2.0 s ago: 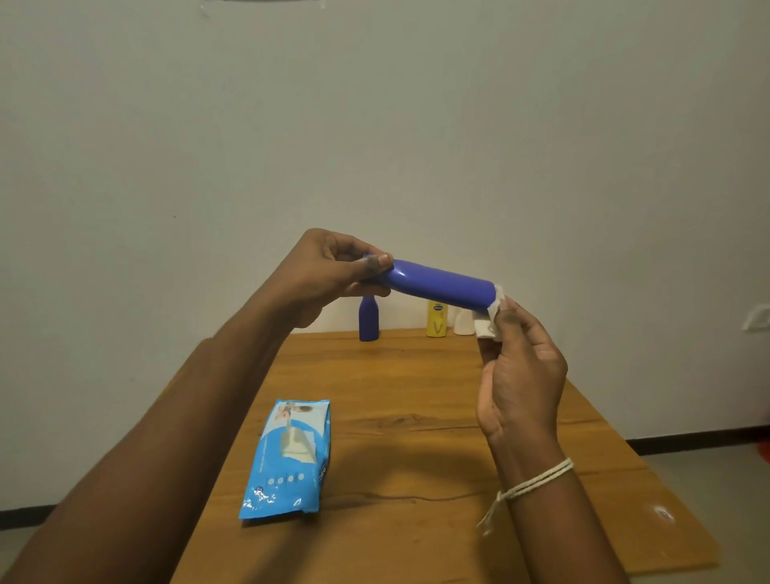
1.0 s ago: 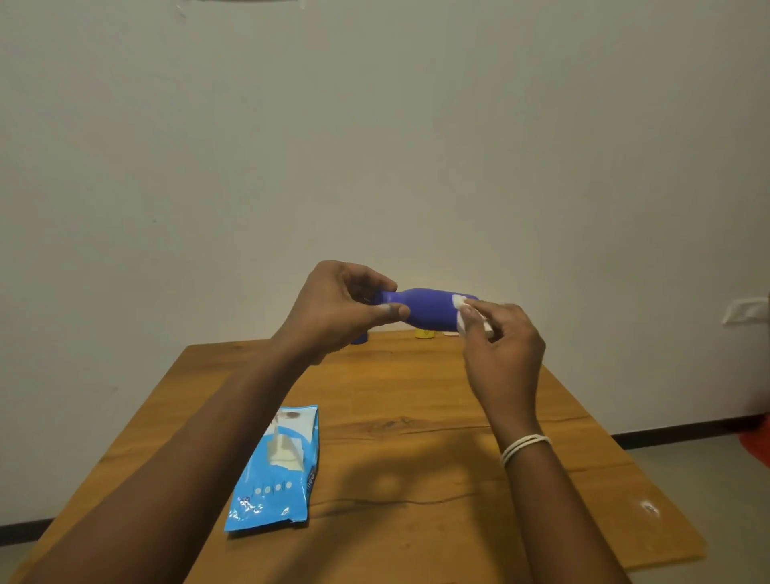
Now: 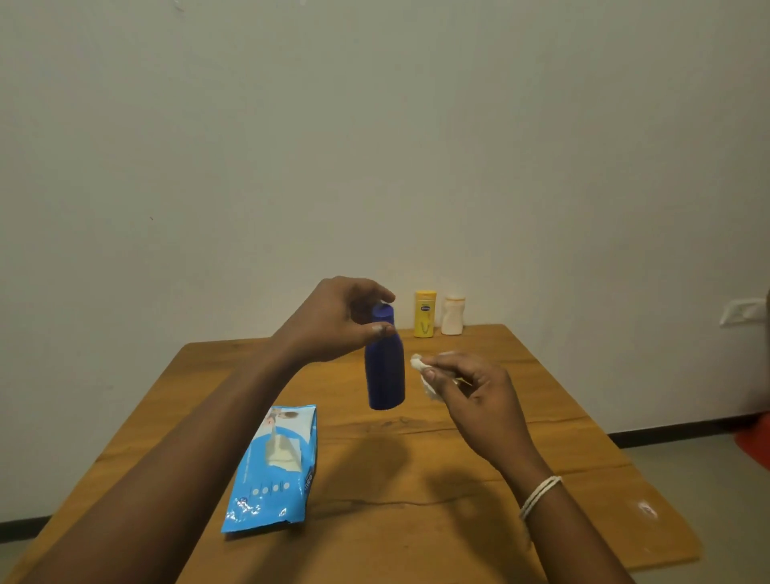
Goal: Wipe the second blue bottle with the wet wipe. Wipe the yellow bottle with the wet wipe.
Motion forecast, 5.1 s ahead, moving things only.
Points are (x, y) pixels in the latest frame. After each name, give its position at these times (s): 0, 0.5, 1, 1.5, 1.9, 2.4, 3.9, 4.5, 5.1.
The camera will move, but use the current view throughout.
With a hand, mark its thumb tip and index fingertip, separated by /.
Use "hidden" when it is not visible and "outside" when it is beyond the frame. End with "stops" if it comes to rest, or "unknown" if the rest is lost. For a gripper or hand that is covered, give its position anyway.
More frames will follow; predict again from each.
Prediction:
blue plastic bottle: (385, 361) (395, 314) (390, 316) (390, 315) (389, 314) (390, 314) (391, 302) stops
yellow Vaseline bottle: (425, 313) (425, 313) (425, 313) (425, 313) (425, 313) (425, 313) (449, 347) (413, 373) (413, 366)
white wet wipe: (425, 372) (400, 397) (423, 352) (448, 355) (459, 359) (460, 364) (476, 328) (448, 324) (399, 384)
left hand: (389, 326)/(393, 297) (393, 293)/(397, 281) (391, 297)/(395, 287) (391, 294)/(395, 280) (387, 293)/(392, 284) (390, 295)/(392, 280) (475, 353)/(472, 335) (450, 349)/(447, 338) (407, 312)/(426, 319)
right hand: (428, 367)/(420, 356) (403, 393)/(394, 386) (425, 351)/(420, 341) (450, 356)/(445, 345) (463, 359)/(459, 348) (465, 363)/(460, 352) (490, 323)/(485, 310) (474, 340)/(452, 324) (413, 410)/(403, 382)

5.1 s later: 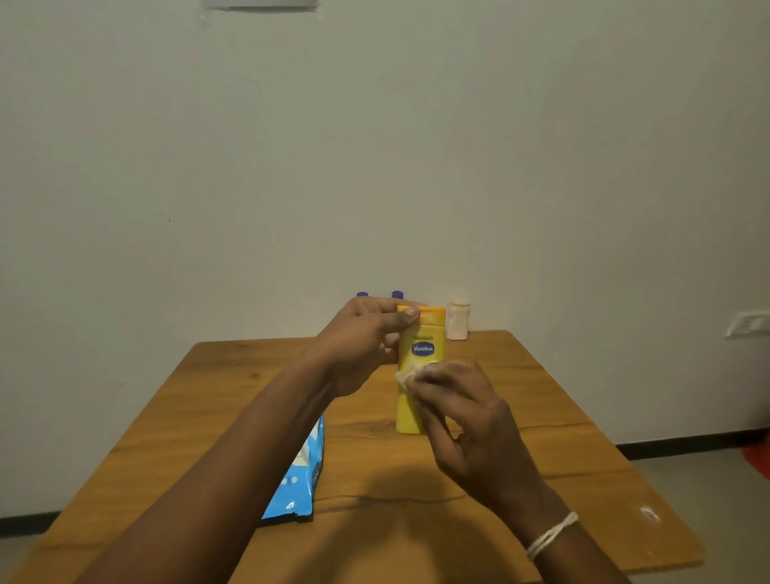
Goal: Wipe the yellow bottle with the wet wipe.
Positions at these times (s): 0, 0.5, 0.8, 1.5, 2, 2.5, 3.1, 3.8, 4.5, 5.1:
yellow Vaseline bottle: (420, 365) (428, 365) (422, 359) (387, 332) (368, 316) (374, 310) (382, 306) (400, 335) (367, 344) (361, 360)
white wet wipe: (408, 377) (410, 339) (416, 322) (373, 375) (382, 358) (395, 349) (402, 337) (394, 312) (379, 297) (345, 308)
left hand: (416, 309)/(434, 317) (402, 310)/(428, 317) (414, 292)/(426, 316) (371, 281)/(377, 300) (354, 263)/(364, 279) (356, 257)/(368, 274) (352, 265)/(362, 277) (389, 281)/(402, 284) (339, 249)/(386, 289) (314, 256)/(389, 296)
right hand: (420, 402)/(412, 375) (422, 374)/(409, 350) (423, 334)/(416, 306) (385, 396)/(373, 376) (392, 372)/(383, 351) (400, 360)/(399, 343) (402, 355)/(411, 340) (396, 297)/(398, 290) (379, 307)/(384, 286) (354, 327)/(347, 309)

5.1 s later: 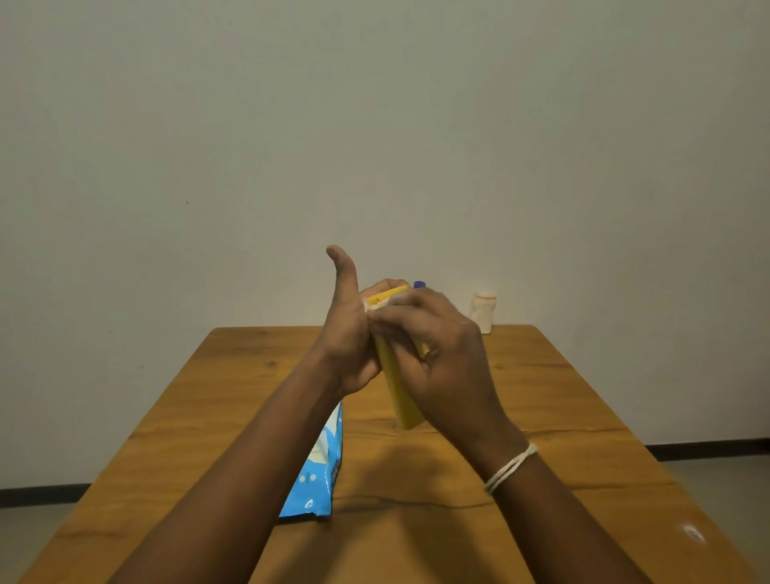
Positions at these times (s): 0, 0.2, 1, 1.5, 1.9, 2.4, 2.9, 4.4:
yellow Vaseline bottle: (392, 365) (404, 360) (389, 321) (404, 296) (402, 296) (412, 330) (391, 342) (420, 307)
white wet wipe: (375, 306) (398, 290) (414, 351) (445, 309) (443, 314) (403, 277) (378, 314) (468, 363)
left hand: (341, 247)/(423, 293) (381, 246)/(431, 293) (397, 246)/(395, 258) (363, 232)/(375, 243) (367, 238)/(370, 241) (397, 229)/(428, 284) (398, 256)/(406, 281) (411, 298)/(417, 292)
right hand: (384, 327)/(377, 307) (412, 304)/(406, 282) (425, 361)/(419, 340) (450, 319)/(448, 304) (443, 322)/(449, 312) (411, 287)/(410, 269) (392, 342)/(388, 319) (476, 361)/(474, 349)

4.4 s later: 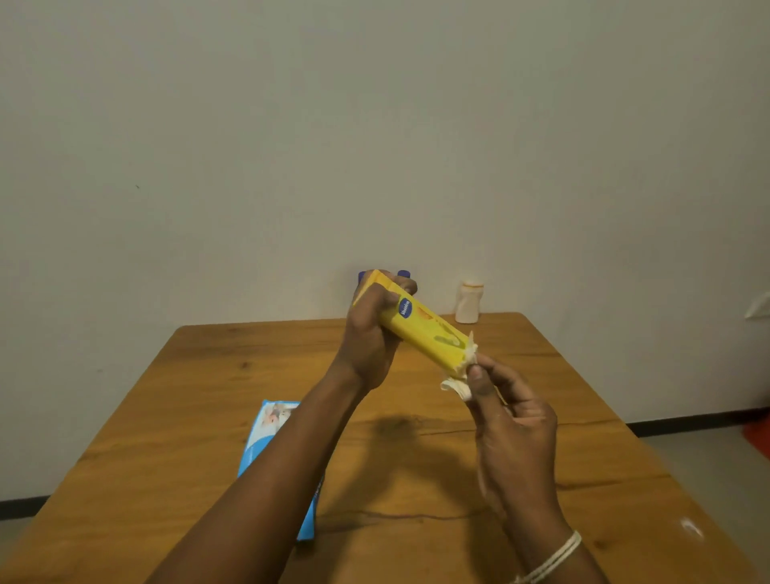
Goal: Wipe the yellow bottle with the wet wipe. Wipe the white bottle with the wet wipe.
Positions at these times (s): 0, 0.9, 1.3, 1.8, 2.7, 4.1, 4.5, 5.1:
yellow Vaseline bottle: (417, 324) (447, 292) (450, 293) (443, 297) stops
white plastic bottle: (468, 302) (468, 302) (468, 302) (468, 302) (495, 361) (438, 376) (441, 388) (430, 390)
white wet wipe: (464, 370) (491, 369) (497, 377) (505, 381) (520, 332) (429, 349) (435, 375) (423, 340)
left hand: (399, 298)/(406, 290) (438, 288)/(443, 278) (442, 289)/(443, 275) (471, 287)/(468, 269) (502, 379)/(502, 350) (424, 319)/(446, 339) (431, 335)/(447, 359) (418, 324)/(434, 346)
right hand: (473, 368)/(471, 353) (498, 368)/(497, 361) (503, 377)/(504, 367) (510, 382)/(512, 373) (531, 342)/(525, 330) (434, 368)/(430, 343) (441, 395)/(437, 371) (432, 352)/(428, 331)

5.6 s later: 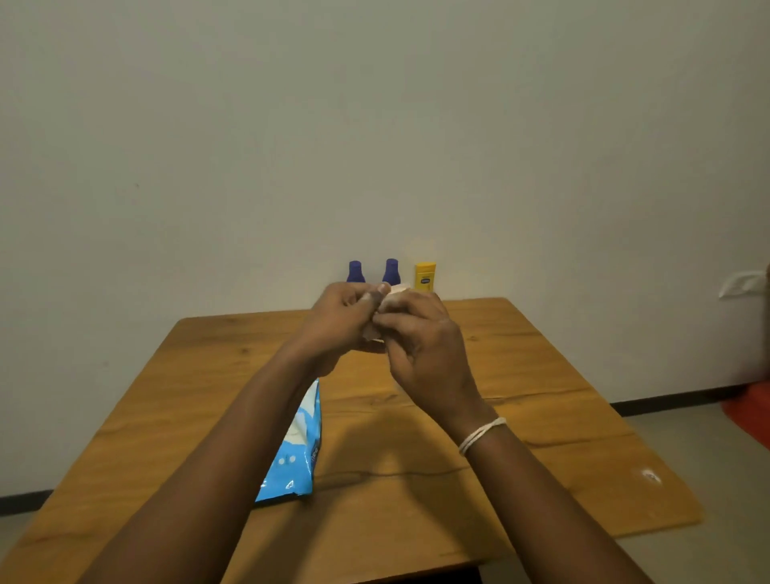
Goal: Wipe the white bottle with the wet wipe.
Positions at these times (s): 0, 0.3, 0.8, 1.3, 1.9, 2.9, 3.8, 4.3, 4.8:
white plastic bottle: (385, 315) (388, 329) (388, 339) (377, 341) (363, 315) (423, 303) (442, 293) (431, 328) (427, 339)
white wet wipe: (392, 296) (399, 323) (380, 283) (377, 286) (354, 361) (475, 302) (470, 301) (448, 315) (430, 318)
left hand: (387, 284)/(400, 311) (365, 278)/(385, 288) (373, 258)/(410, 277) (380, 263)/(414, 267) (376, 251)/(372, 274) (399, 292)/(401, 299) (439, 302)/(412, 289) (445, 344)/(436, 302) (440, 349)/(429, 277)
right hand: (385, 332)/(375, 316) (409, 328)/(407, 315) (387, 289)/(383, 280) (384, 293)/(380, 280) (370, 365)/(365, 346) (464, 310)/(476, 311) (475, 296)/(481, 287) (459, 308)/(451, 299) (435, 342)/(424, 328)

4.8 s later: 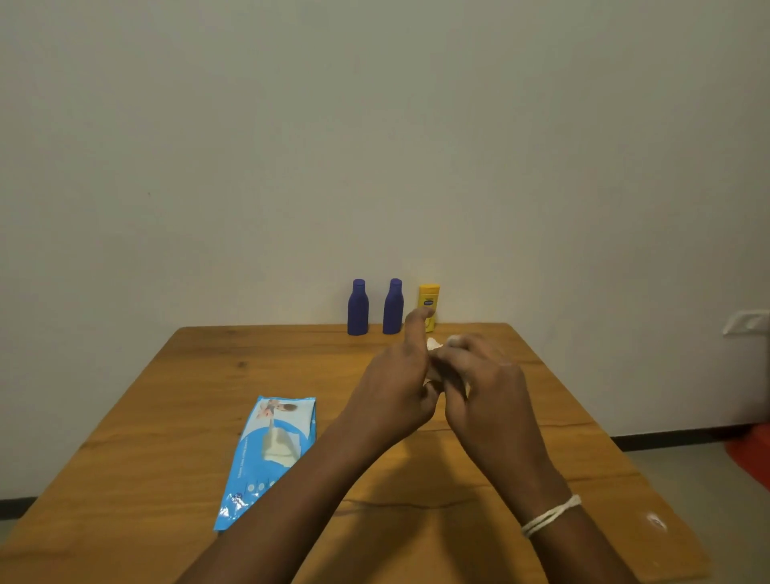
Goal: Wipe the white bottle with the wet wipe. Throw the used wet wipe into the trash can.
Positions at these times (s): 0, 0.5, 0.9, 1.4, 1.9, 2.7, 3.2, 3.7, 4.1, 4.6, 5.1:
white plastic bottle: (431, 367) (428, 374) (436, 371) (426, 383) (440, 400) (468, 311) hidden hidden hidden (456, 308) (456, 308)
white wet wipe: (434, 346) (432, 361) (460, 362) (432, 391) (455, 381) (469, 412) hidden hidden hidden (447, 431) (415, 393)
left hand: (443, 378)/(435, 304) (446, 382)/(443, 360) (454, 379)/(443, 345) (431, 358)/(407, 351) (441, 365)/(422, 358) (474, 298)/(466, 289) unknown
right hand: (439, 371)/(428, 356) (442, 374)/(432, 356) (462, 370)/(461, 352) (434, 407)/(431, 393) (437, 396)/(435, 383) (473, 422)/(475, 413) unknown

